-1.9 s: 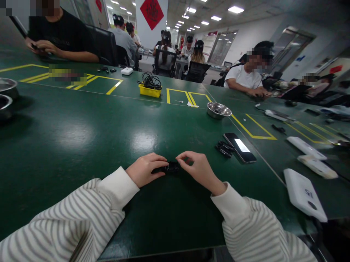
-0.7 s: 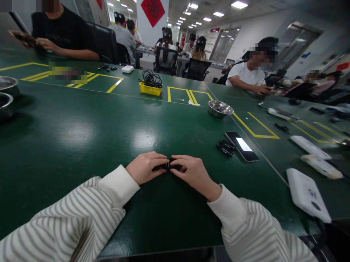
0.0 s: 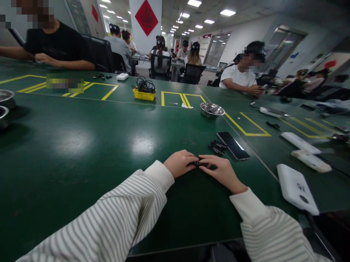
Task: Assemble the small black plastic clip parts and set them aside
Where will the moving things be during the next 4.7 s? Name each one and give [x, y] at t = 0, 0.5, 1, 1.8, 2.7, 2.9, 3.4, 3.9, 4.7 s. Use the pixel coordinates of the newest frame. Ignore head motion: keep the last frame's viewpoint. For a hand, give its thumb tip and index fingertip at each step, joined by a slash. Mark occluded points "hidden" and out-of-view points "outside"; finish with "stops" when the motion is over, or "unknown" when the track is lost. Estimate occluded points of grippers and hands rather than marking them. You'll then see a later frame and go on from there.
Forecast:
black plastic clip: [199, 164] [224, 161] [219, 156] stops
black plastic clip: [220, 145] [220, 145] [217, 144] [158, 153] [156, 153] [157, 153] [151, 150] [153, 163] [155, 168]
left hand: [195, 167]/[199, 162] [210, 171]/[217, 157] [172, 178]/[177, 163] [152, 162]/[157, 148] [156, 156]/[160, 146] [161, 155]/[165, 148] [157, 153]/[159, 146] [151, 168]/[153, 158] [155, 174]/[161, 163]
right hand: [203, 167]/[199, 164] [219, 164]/[221, 162] [223, 145]/[221, 146] [152, 172]/[154, 163] [161, 163]/[160, 161] [161, 163]/[161, 161] [167, 158]/[169, 152] [176, 162]/[176, 164] [160, 168]/[158, 168]

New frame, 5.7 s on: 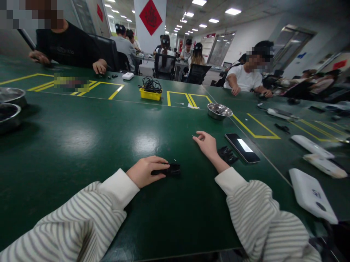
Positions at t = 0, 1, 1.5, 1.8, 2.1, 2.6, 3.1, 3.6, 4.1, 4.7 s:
black plastic clip: [167, 170] [169, 167] [168, 168] [168, 168] [169, 172] [168, 173] [167, 169] [168, 168] [167, 167] [131, 157]
left hand: [165, 175]/[172, 168] [164, 175]/[170, 168] [165, 174]/[170, 169] [164, 174]/[170, 168] [164, 177]/[170, 170] [164, 178]/[171, 171] [163, 175]/[169, 168] [163, 174]/[169, 167] [163, 172]/[168, 165] [130, 161]/[135, 154]
right hand: [194, 137]/[196, 134] [173, 169]/[171, 171] [171, 170]/[170, 172] [171, 170]/[171, 171] [180, 156]/[178, 157] [179, 160]/[179, 161] [174, 169]/[173, 172] [172, 169]/[170, 170] [173, 174]/[169, 168] [139, 159]/[136, 156]

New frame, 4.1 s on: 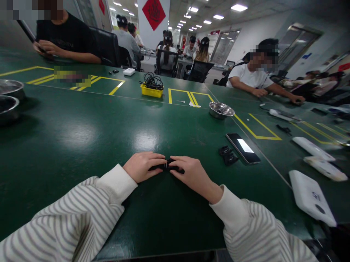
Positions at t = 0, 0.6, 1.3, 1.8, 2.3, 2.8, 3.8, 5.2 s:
black plastic clip: [167, 165] [130, 154] [88, 130] [92, 128] stops
black plastic clip: [225, 151] [225, 151] [225, 151] [217, 148] [167, 162] [167, 154] [166, 169] [167, 170]
left hand: [162, 169]/[167, 163] [129, 158]/[134, 151] [88, 133]/[86, 127] [101, 136]/[97, 124] [167, 167]/[171, 157] [165, 154]/[166, 145] [162, 173]/[168, 163] [163, 177]/[168, 165]
right hand: [172, 172]/[168, 166] [138, 156]/[135, 153] [192, 141]/[191, 136] [220, 146]/[216, 145] [169, 157]/[169, 156] [167, 163]/[167, 153] [189, 167]/[187, 168] [169, 170]/[167, 171]

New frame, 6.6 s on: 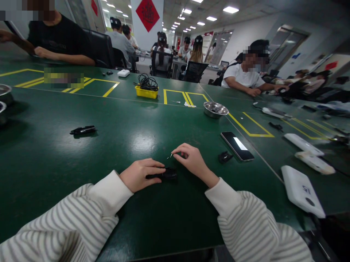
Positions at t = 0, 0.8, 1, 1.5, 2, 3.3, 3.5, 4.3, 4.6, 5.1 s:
black plastic clip: [164, 174] [163, 172] [164, 169] [163, 170] [163, 170] [162, 167] [163, 167] [151, 163] [110, 153] [80, 139]
left hand: [160, 179]/[167, 171] [160, 177]/[166, 170] [160, 176]/[166, 169] [160, 176]/[167, 169] [160, 176]/[166, 169] [159, 173]/[163, 166] [159, 172]/[163, 165] [148, 166]/[152, 161] [109, 159]/[114, 152] [78, 144]/[82, 133]
right hand: [175, 155]/[172, 154] [180, 165]/[179, 166] [168, 169]/[167, 170] [166, 171]/[164, 172] [166, 171]/[166, 172] [168, 167]/[166, 169] [167, 168]/[165, 169] [157, 166]/[153, 163] [116, 156]/[115, 154] [121, 156]/[116, 148]

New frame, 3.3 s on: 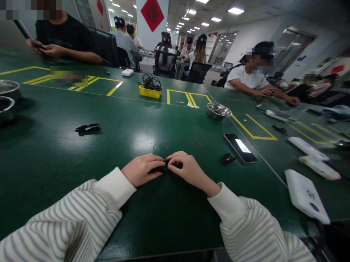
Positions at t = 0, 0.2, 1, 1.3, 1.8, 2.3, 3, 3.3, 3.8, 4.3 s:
black plastic clip: [228, 159] [228, 159] [228, 159] [228, 159] [228, 159] [229, 159] [163, 157] [165, 154] [157, 149] [163, 169]
black plastic clip: [165, 167] [165, 167] [154, 162] [114, 151] [85, 136] [87, 138] stops
left hand: [161, 172]/[166, 166] [161, 171]/[166, 165] [151, 166]/[154, 160] [112, 157]/[117, 150] [83, 141]/[87, 131] [122, 151]/[127, 142] [162, 162]/[165, 148] [160, 157]/[159, 145] [160, 152]/[159, 142] [161, 174]/[165, 163]
right hand: [170, 167]/[169, 168] [169, 168]/[168, 169] [159, 165]/[156, 162] [120, 155]/[118, 152] [125, 155]/[120, 146] [233, 150]/[228, 149] [170, 153]/[165, 151] [167, 162]/[165, 152] [168, 162]/[167, 151] [178, 156]/[177, 156]

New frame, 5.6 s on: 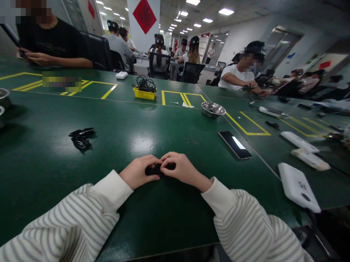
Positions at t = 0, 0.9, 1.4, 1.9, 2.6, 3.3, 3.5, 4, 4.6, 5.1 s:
right hand: [163, 169]/[161, 171] [161, 170]/[160, 172] [185, 164]/[181, 161] [172, 157]/[173, 158] [163, 169]/[163, 170] [164, 170]/[164, 171] [164, 170]/[163, 171] [164, 171]/[164, 172] [184, 169]/[182, 167] [176, 167]/[176, 167]

